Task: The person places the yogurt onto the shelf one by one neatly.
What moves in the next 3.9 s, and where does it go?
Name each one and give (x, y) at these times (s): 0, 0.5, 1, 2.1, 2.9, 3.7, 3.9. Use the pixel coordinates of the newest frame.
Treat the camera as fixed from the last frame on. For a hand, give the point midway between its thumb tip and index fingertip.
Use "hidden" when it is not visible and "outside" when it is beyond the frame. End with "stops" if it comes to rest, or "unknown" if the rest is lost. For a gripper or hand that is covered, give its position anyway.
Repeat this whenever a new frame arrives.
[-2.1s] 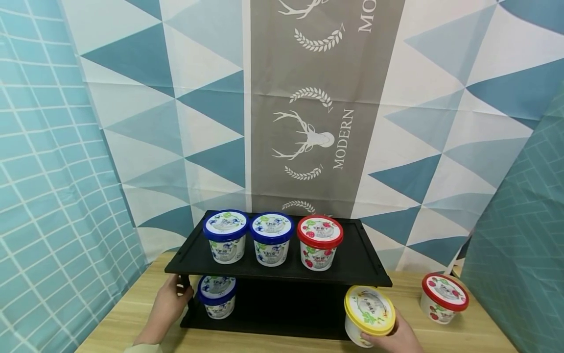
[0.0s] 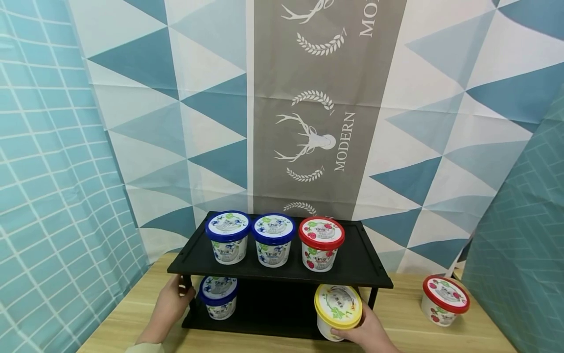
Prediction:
yogurt cup with yellow lid: (337, 313) (328, 314) (322, 313) (311, 311) (301, 308) (292, 307) (291, 307)
right hand: (334, 312) (327, 315) (320, 312) (310, 309) (299, 306) (289, 304) (288, 305)

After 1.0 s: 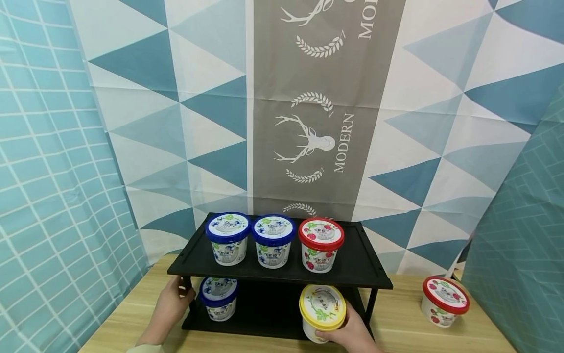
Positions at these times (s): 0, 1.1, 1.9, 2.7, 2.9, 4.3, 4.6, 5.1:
yogurt cup with yellow lid: (322, 314) (311, 312) (301, 309) (292, 308) (290, 308) (279, 302) (276, 302) (272, 300)
right hand: (320, 313) (310, 310) (299, 307) (289, 305) (288, 306) (274, 301) (271, 300) (268, 297)

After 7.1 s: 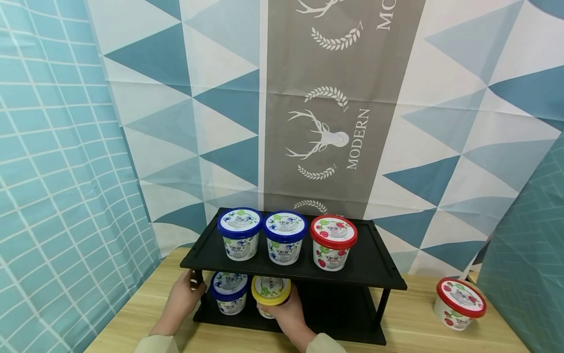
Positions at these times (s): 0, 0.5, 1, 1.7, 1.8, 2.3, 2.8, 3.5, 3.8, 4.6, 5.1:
right hand: (267, 292) (265, 293) (264, 294) (264, 293) (264, 294) (264, 296) (263, 296) (264, 302) (272, 302) (304, 297) (323, 298)

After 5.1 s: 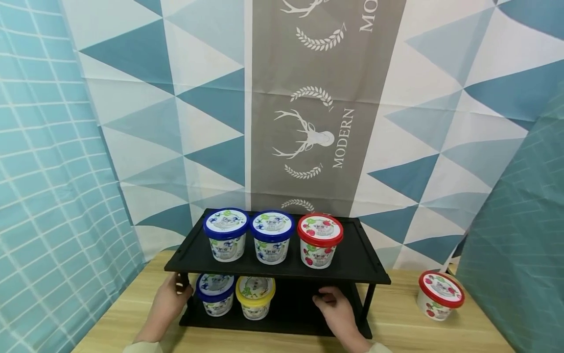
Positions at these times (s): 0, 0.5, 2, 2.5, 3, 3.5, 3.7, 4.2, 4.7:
right hand: (311, 296) (327, 299) (396, 310) (431, 315) (449, 314) (453, 311) (453, 309) (444, 302) (440, 301)

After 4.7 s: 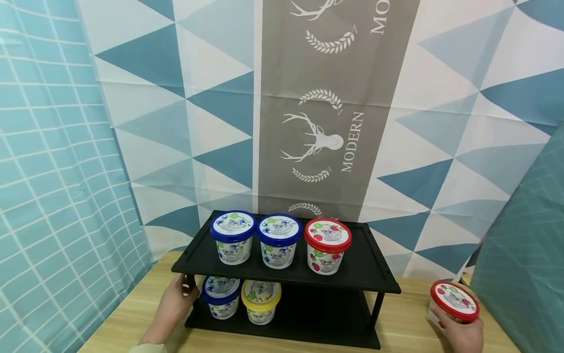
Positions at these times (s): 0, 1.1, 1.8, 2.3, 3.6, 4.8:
yogurt cup with red lid: (453, 306) (453, 309) (445, 315) (441, 319) (421, 332) (406, 339)
right hand: (453, 312) (452, 312) (448, 320) (444, 325) (424, 338) (406, 346)

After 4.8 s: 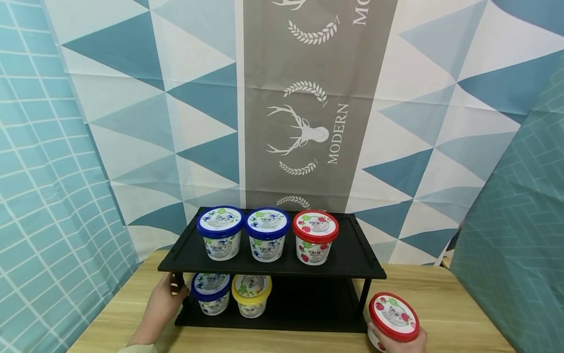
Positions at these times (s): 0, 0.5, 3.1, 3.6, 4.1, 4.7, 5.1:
yogurt cup with red lid: (392, 323) (386, 324) hidden (340, 313) (332, 306) (324, 300) (318, 298)

